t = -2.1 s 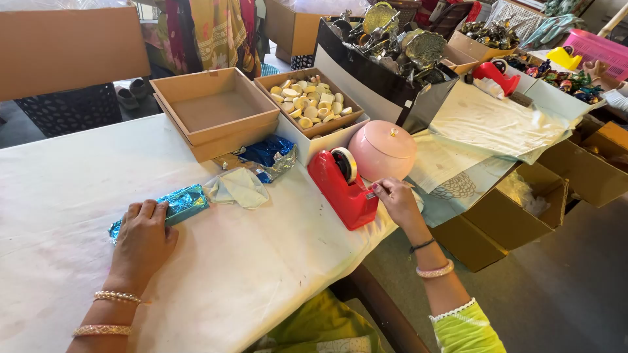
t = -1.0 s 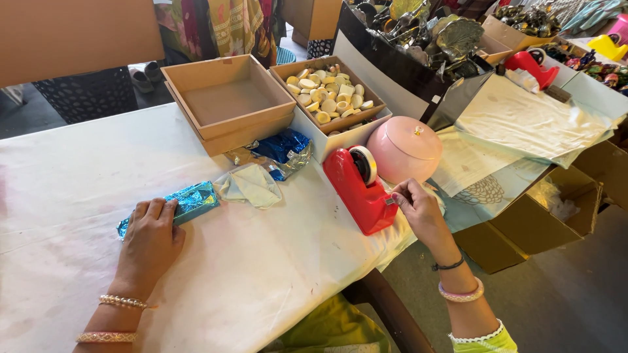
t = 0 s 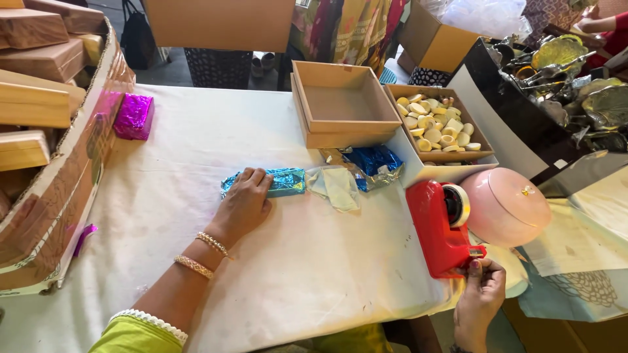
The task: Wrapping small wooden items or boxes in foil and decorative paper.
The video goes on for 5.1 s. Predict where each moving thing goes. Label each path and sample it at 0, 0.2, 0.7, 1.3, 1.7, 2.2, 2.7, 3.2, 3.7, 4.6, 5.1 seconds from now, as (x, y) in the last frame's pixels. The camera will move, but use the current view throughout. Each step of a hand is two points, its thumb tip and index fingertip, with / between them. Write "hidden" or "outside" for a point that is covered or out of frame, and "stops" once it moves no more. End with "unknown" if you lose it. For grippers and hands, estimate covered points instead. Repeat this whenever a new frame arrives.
turquoise foil-wrapped block: (265, 182) (265, 183) (264, 183) (261, 186) (265, 185) (265, 183) (264, 183) (266, 179) (263, 150) (269, 175) (272, 172)
left hand: (266, 199)/(270, 176) (266, 198)/(270, 175) (268, 200)/(270, 176) (267, 202)/(270, 177) (267, 201)/(271, 176) (267, 200)/(270, 175) (264, 197)/(270, 173) (267, 196)/(264, 158) (269, 170)/(242, 141) (271, 162)/(267, 157) (275, 153)/(269, 155)
right hand: (476, 262)/(478, 262) (476, 263)/(478, 264) (350, 208)/(352, 207) (277, 173)/(280, 172) (276, 171)/(280, 168) (281, 172)/(288, 167) (271, 165)/(283, 168) (281, 149)/(293, 157) (266, 163)/(264, 147) (277, 171)/(276, 156) (284, 144)/(287, 139)

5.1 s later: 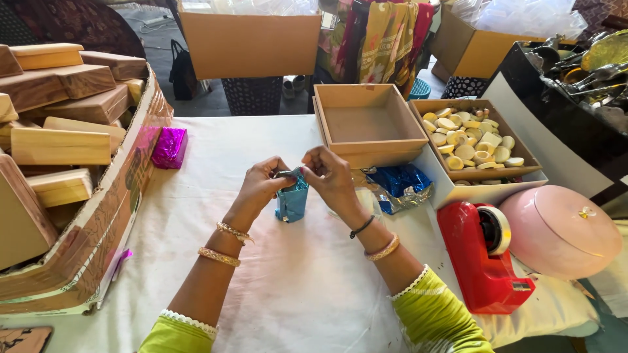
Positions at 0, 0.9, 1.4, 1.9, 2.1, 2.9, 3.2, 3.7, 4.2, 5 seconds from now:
turquoise foil-wrapped block: (291, 197) (290, 198) (290, 195) (292, 197) (293, 196) (300, 187) (302, 188) (304, 191) (299, 198) (299, 201)
left hand: (295, 178)/(289, 180) (287, 171)/(285, 174) (282, 180)/(268, 176) (281, 178)/(280, 175) (284, 180)/(285, 175) (304, 199)/(304, 186) (308, 199)/(306, 187) (306, 200)/(307, 186) (284, 180)/(276, 167) (289, 182)/(291, 178)
right hand: (301, 170)/(305, 164) (297, 183)/(293, 172) (296, 181)/(290, 175) (302, 184)/(291, 167) (299, 181)/(295, 165) (303, 170)/(299, 160) (301, 170)/(299, 168) (300, 176)/(298, 172) (305, 180)/(301, 171) (305, 179)/(304, 176)

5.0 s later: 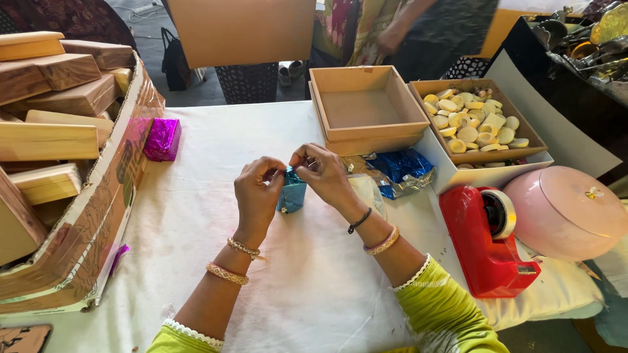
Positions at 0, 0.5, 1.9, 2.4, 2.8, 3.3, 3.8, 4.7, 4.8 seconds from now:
left hand: (281, 171)/(283, 167) (281, 174)/(282, 169) (285, 174)/(282, 161) (283, 179)/(285, 174) (289, 175)/(287, 166) (284, 176)/(283, 176) (283, 194)/(285, 184) (278, 200)/(289, 175) (278, 200)/(289, 174)
right hand: (297, 167)/(296, 164) (292, 173)/(288, 162) (290, 171)/(290, 166) (297, 178)/(297, 174) (296, 180)/(293, 169) (294, 177)/(294, 172) (297, 191)/(289, 178) (300, 222)/(293, 189) (321, 233)/(315, 196)

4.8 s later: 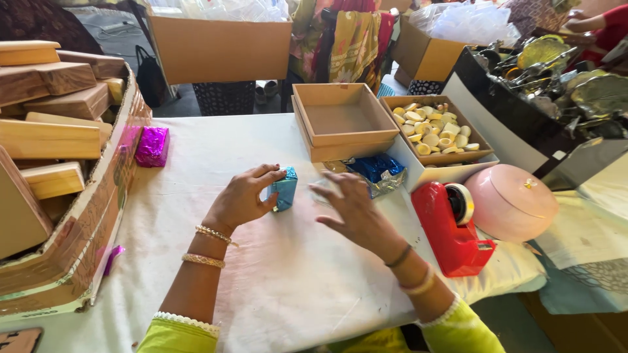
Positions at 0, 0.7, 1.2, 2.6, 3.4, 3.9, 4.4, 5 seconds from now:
right hand: (316, 220)/(311, 186) (484, 228)/(481, 230) (476, 233)/(474, 231) (408, 239)/(412, 236) (283, 172)/(287, 172) (281, 176)/(284, 163) (293, 172)/(293, 167) (294, 169)/(291, 166)

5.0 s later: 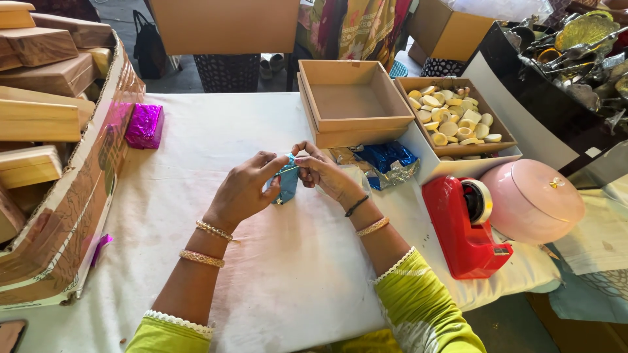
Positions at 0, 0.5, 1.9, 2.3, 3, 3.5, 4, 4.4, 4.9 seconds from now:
left hand: (277, 180)/(286, 158) (279, 183)/(282, 162) (280, 180)/(279, 153) (288, 177)/(283, 159) (289, 178)/(284, 160) (288, 178)/(283, 160) (291, 178)/(284, 162) (284, 166)/(280, 166) (284, 163)/(281, 167)
right hand: (298, 158)/(295, 153) (296, 160)/(294, 156) (287, 184)/(285, 156) (293, 159)/(289, 152) (277, 179)/(287, 164) (276, 180)/(288, 163) (293, 155)/(300, 146) (287, 164)/(294, 142) (288, 162)/(302, 133)

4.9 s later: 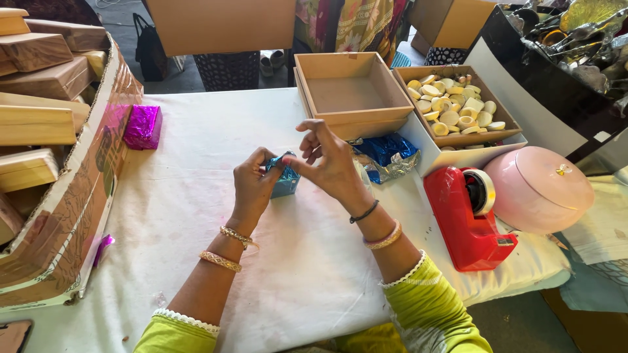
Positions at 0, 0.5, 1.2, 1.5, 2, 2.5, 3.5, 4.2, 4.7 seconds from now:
left hand: (283, 160)/(280, 164) (275, 160)/(276, 163) (267, 157)/(271, 165) (263, 153)/(273, 162) (273, 165)/(264, 164) (270, 156)/(264, 153) (273, 162)/(271, 162) (280, 172)/(282, 160) (282, 178)/(284, 162)
right hand: (285, 159)/(299, 129) (280, 170)/(282, 156) (284, 172)/(281, 159) (280, 174)/(278, 166) (283, 169)/(285, 155) (283, 172)/(284, 156) (297, 168)/(287, 145) (299, 165)/(296, 145) (286, 151)/(278, 142)

